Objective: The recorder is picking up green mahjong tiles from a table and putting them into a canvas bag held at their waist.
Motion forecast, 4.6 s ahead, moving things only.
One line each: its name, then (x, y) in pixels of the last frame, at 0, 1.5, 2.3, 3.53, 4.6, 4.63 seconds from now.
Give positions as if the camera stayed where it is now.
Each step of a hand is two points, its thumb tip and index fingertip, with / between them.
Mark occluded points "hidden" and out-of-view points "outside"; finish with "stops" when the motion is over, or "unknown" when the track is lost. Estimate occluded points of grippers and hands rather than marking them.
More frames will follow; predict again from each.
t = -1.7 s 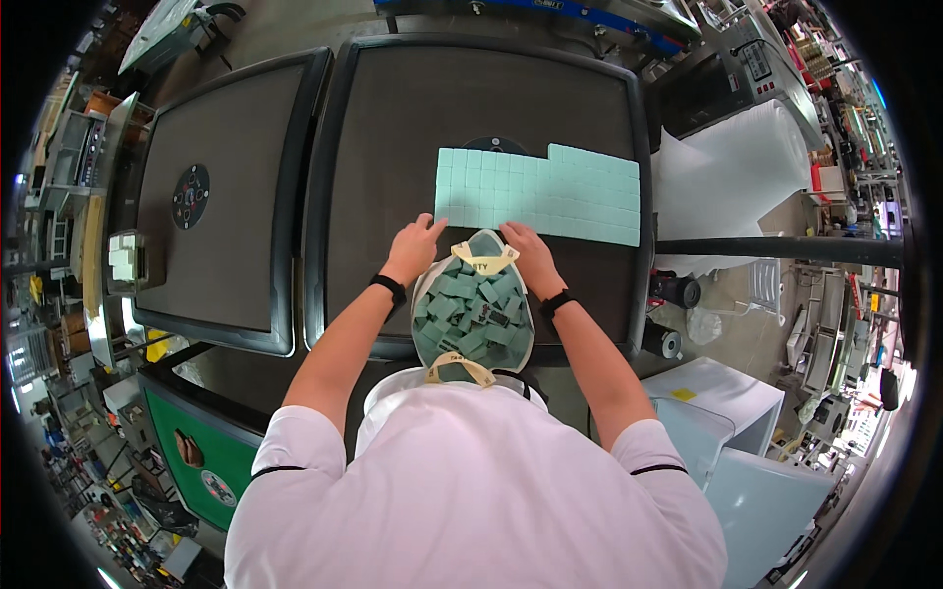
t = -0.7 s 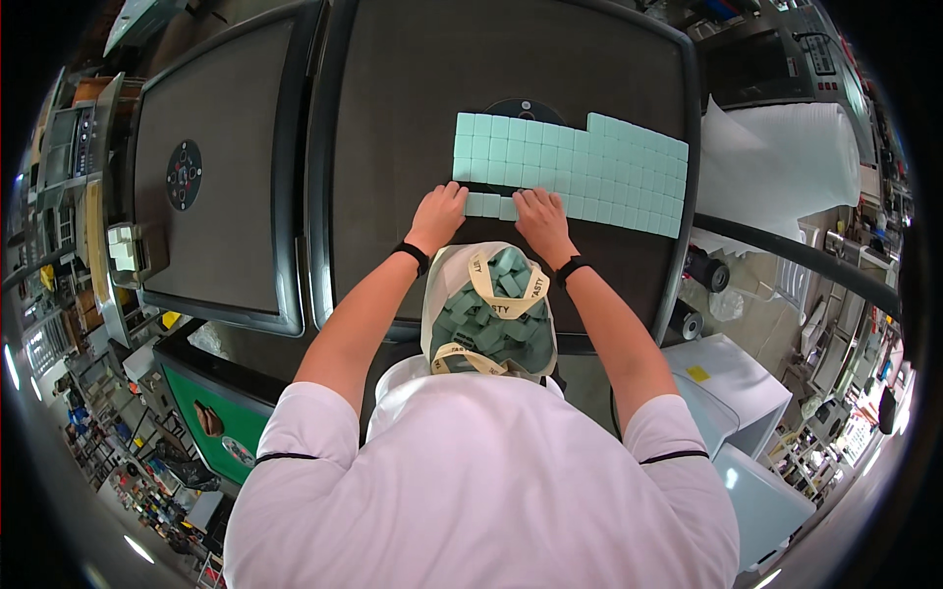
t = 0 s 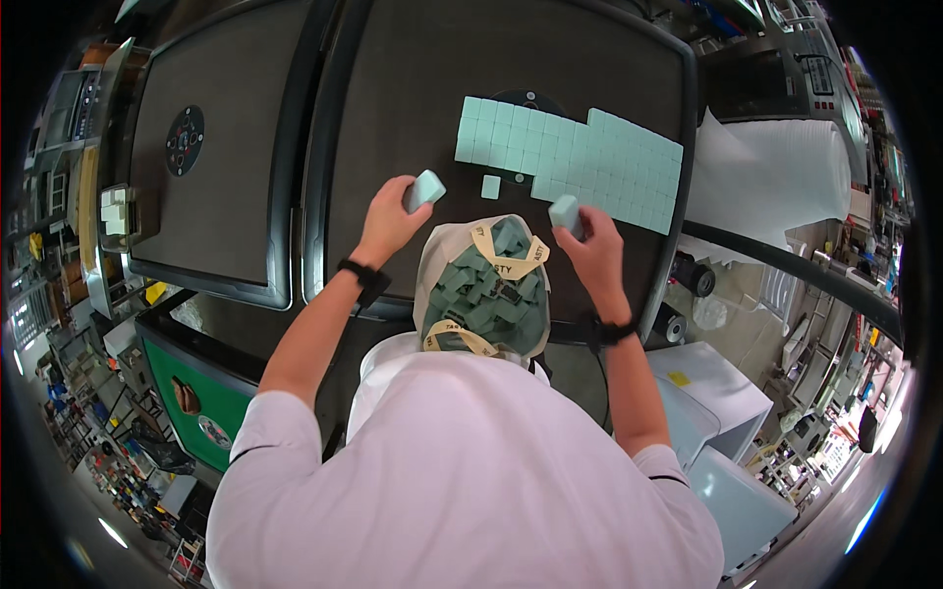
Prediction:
bunch of green mahjong tiles: (551, 190) (551, 191) (516, 194) hidden hidden hidden
left hand: (427, 205)/(417, 184) (481, 192)/(474, 190) (485, 205)/(495, 179) (468, 315)/(463, 283) (391, 231)/(380, 261) (388, 218)/(379, 251)
right hand: (558, 230)/(576, 211) (552, 222)/(543, 196) (516, 215)/(525, 190) (511, 331)/(527, 295) (583, 257)/(595, 245) (586, 242)/(603, 219)

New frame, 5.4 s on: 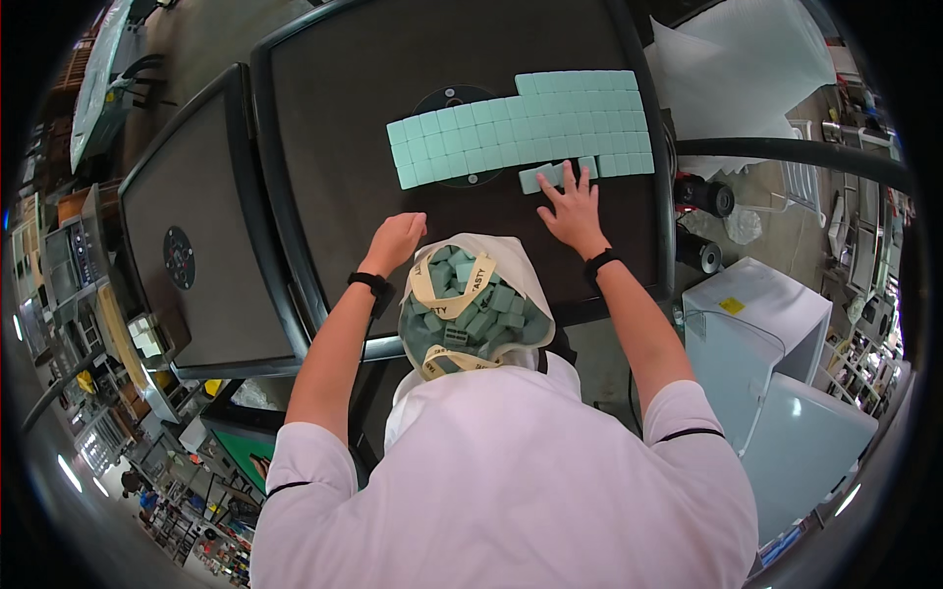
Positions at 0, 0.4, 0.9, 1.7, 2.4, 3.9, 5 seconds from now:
bunch of green mahjong tiles: (533, 180) (514, 190) (515, 190) (525, 189) (518, 197) hidden hidden
bunch of green mahjong tiles: (581, 168) (562, 173) (569, 181) (571, 181) (540, 194) hidden hidden
bunch of green mahjong tiles: (614, 165) (614, 165) (614, 165) (614, 165) (614, 165) (614, 165) (443, 201)
bunch of green mahjong tiles: (641, 163) (641, 163) (641, 163) (641, 163) (641, 163) (640, 163) (478, 199)
left hand: (421, 214)/(420, 231) (466, 210)/(462, 203) (502, 203)/(492, 184) (515, 208)/(512, 185) (512, 211)/(508, 189) (366, 263)/(368, 271) (440, 222)/(436, 188)
right hand: (541, 210)/(539, 174) (555, 185)/(562, 159) (572, 183)/(570, 170) (572, 181)/(580, 171) (542, 210)/(544, 179) (603, 177)/(655, 168) (487, 213)/(495, 184)

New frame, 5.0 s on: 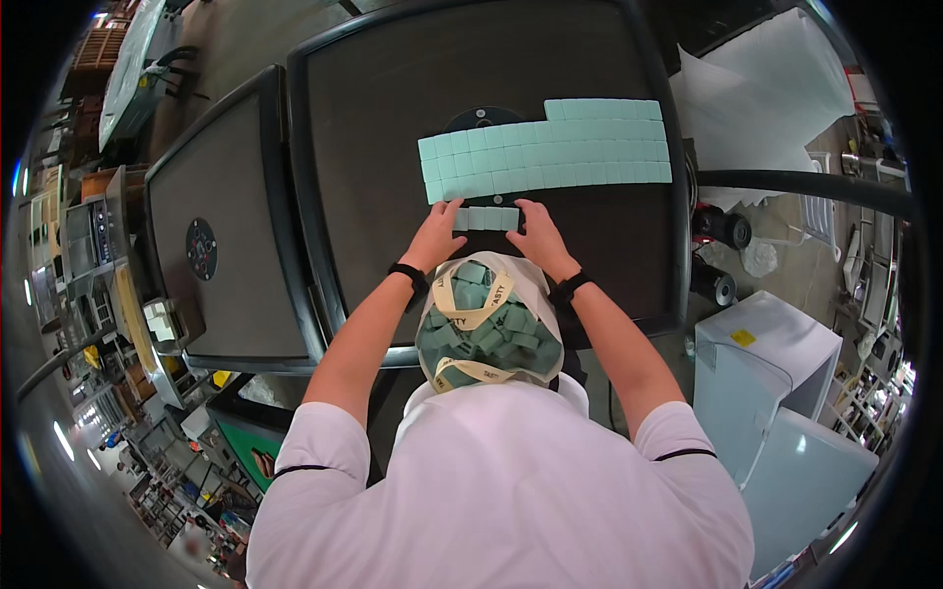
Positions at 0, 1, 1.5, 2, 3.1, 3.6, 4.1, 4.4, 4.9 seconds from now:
bunch of green mahjong tiles: (469, 218) (414, 253) hidden hidden hidden hidden hidden hidden hidden
bunch of green mahjong tiles: (502, 218) (558, 239) (511, 335) hidden hidden hidden hidden hidden hidden
bunch of green mahjong tiles: (441, 191) (441, 191) (441, 191) (441, 191) (444, 206) (460, 209) (460, 211) (461, 213) (395, 295)
bunch of green mahjong tiles: hidden hidden hidden (476, 218) (496, 199) (492, 204) (496, 209) (495, 214) (571, 281)
left hand: (464, 238)/(462, 205) (412, 263)/(408, 247) (472, 336)/(459, 302) (435, 335)/(439, 330) (444, 234)/(450, 207) (454, 227)/(451, 206) (452, 222)/(454, 208) (456, 227)/(455, 205) (401, 302)/(404, 289)
right hand: (511, 232)/(520, 204) (558, 247)/(560, 236) (514, 355)/(517, 320) (536, 335)/(539, 334) (499, 229)/(483, 206) (501, 216)/(494, 198) (516, 230)/(502, 199) (503, 230)/(502, 203) (570, 298)/(576, 262)

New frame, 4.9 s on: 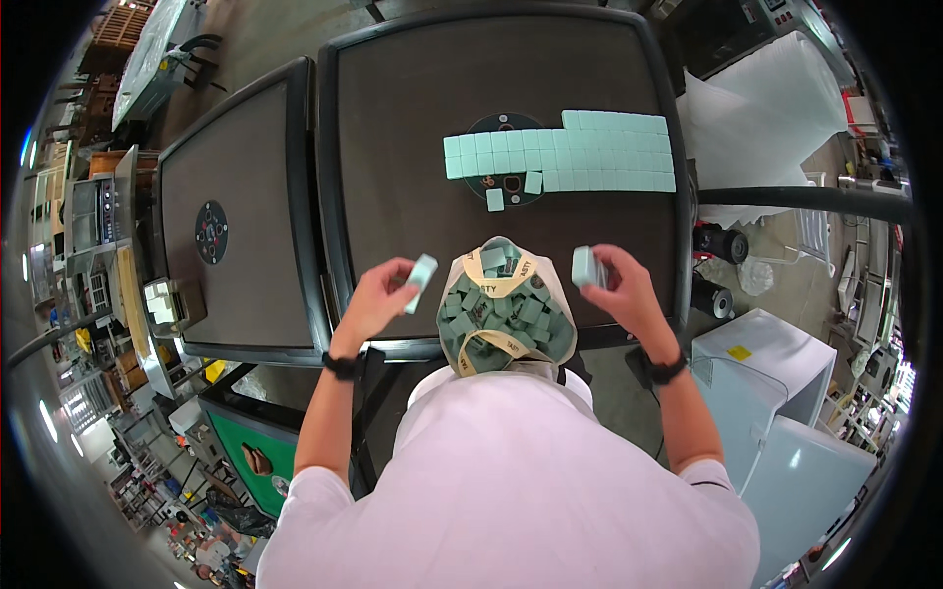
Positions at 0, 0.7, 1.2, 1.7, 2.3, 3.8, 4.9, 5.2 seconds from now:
bunch of green mahjong tiles: (495, 199) (495, 199) (495, 199) (510, 189) (515, 205) hidden hidden hidden
bunch of green mahjong tiles: (535, 183) (535, 183) (535, 183) (536, 196) (530, 214) hidden hidden hidden
bunch of green mahjong tiles: hidden hidden hidden (584, 181) (584, 181) (584, 181) (552, 190) (563, 192)
bunch of green mahjong tiles: hidden hidden hidden (616, 181) (616, 181) (616, 181) (611, 177) (587, 194)
left hand: (423, 287)/(424, 276) (418, 276)/(421, 273) (479, 224)/(479, 209) (502, 216)/(501, 184) (504, 221)/(509, 194) (406, 244)/(408, 254) (533, 207)/(536, 188) (548, 214)/(555, 184)
right hand: (584, 289)/(589, 256) (554, 320)/(556, 305) (550, 216)/(546, 188) (542, 221)/(537, 194) (537, 233)/(536, 207) (593, 224)/(605, 198) (599, 202)/(602, 180) (589, 206)/(594, 182)

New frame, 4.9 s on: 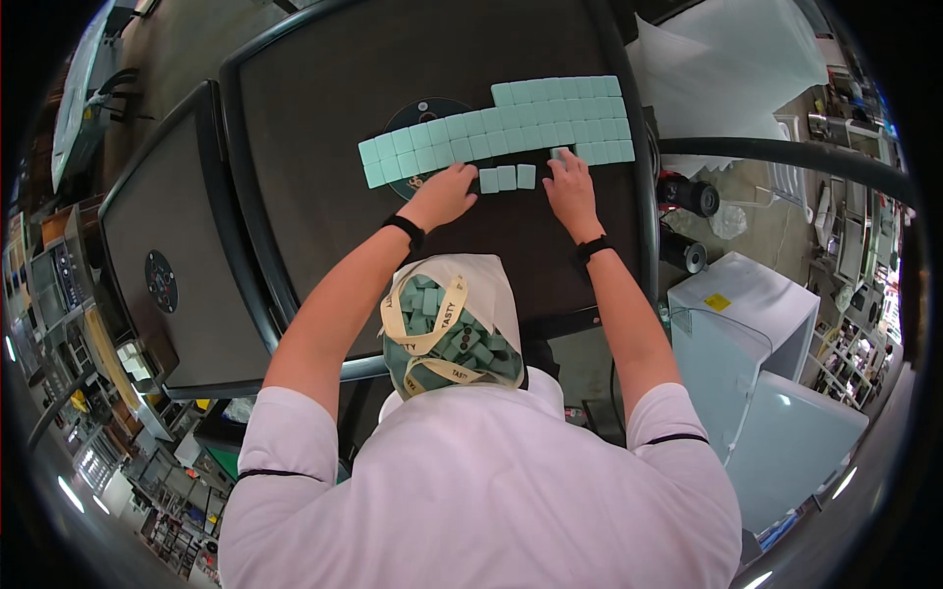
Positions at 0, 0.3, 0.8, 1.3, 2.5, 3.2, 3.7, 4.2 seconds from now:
bunch of green mahjong tiles: (491, 180) (505, 177) (460, 189) (431, 369) hidden hidden hidden hidden
bunch of green mahjong tiles: (558, 155) (532, 178) (512, 207) (482, 368) hidden hidden hidden hidden
bunch of green mahjong tiles: (591, 153) (591, 153) (591, 153) (591, 153) (553, 169) (413, 219) (361, 297) hidden
bunch of green mahjong tiles: (620, 150) (620, 150) (620, 150) (620, 150) (582, 165) (433, 212) (530, 293) hidden
left hand: (472, 199)/(474, 177) (491, 203)/(495, 168) (454, 203)/(449, 181) (433, 385)/(421, 358) (352, 270)/(357, 267) (415, 238)/(409, 207) (364, 318)/(362, 295) (427, 378)/(410, 335)
right hand: (548, 180)/(550, 156) (537, 187)/(540, 160) (513, 220)/(522, 199) (490, 373)/(488, 334) (553, 168)/(599, 154) (446, 232)/(436, 198) (533, 303)/(517, 286) (495, 369)/(494, 352)

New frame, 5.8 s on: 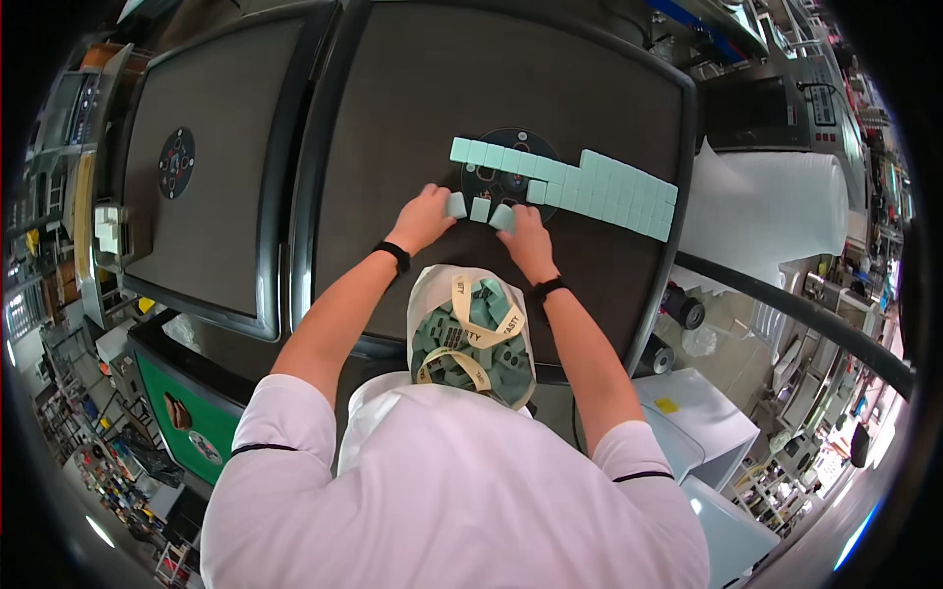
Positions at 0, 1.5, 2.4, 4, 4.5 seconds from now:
bunch of green mahjong tiles: (539, 191) (540, 192) (521, 232) hidden hidden
row of green mahjong tiles: hidden hidden (604, 212) (583, 212) (510, 219)
left hand: (448, 220)/(448, 190) (466, 228)/(494, 208) (472, 228)/(469, 205) (380, 261)/(391, 267) (478, 233)/(486, 199)
right hand: (504, 232)/(514, 209) (531, 226)/(539, 191) (513, 246)/(530, 226) (558, 240)/(562, 206) (519, 236)/(523, 209)

